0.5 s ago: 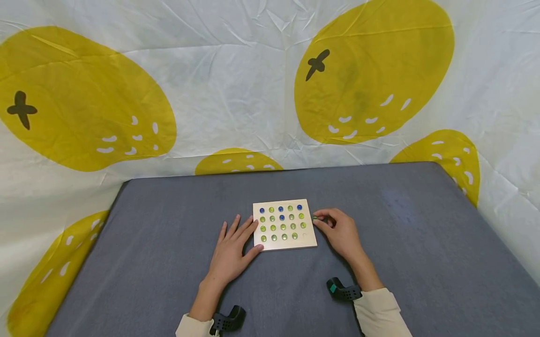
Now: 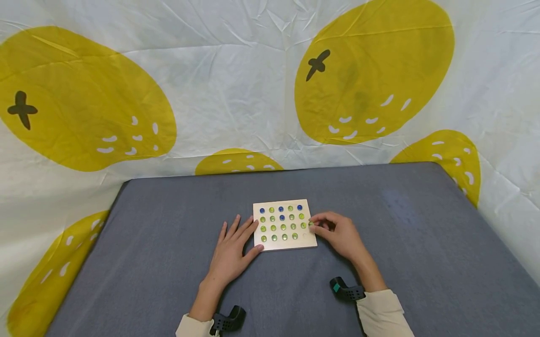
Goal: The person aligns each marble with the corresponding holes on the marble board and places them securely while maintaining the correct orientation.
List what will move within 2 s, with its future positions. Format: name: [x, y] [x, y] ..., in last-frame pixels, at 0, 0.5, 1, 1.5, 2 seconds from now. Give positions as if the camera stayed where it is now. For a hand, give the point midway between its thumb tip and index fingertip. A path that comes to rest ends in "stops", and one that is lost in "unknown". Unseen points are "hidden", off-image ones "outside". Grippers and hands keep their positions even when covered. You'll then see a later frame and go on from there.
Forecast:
right hand: [316, 226] [312, 235] stops

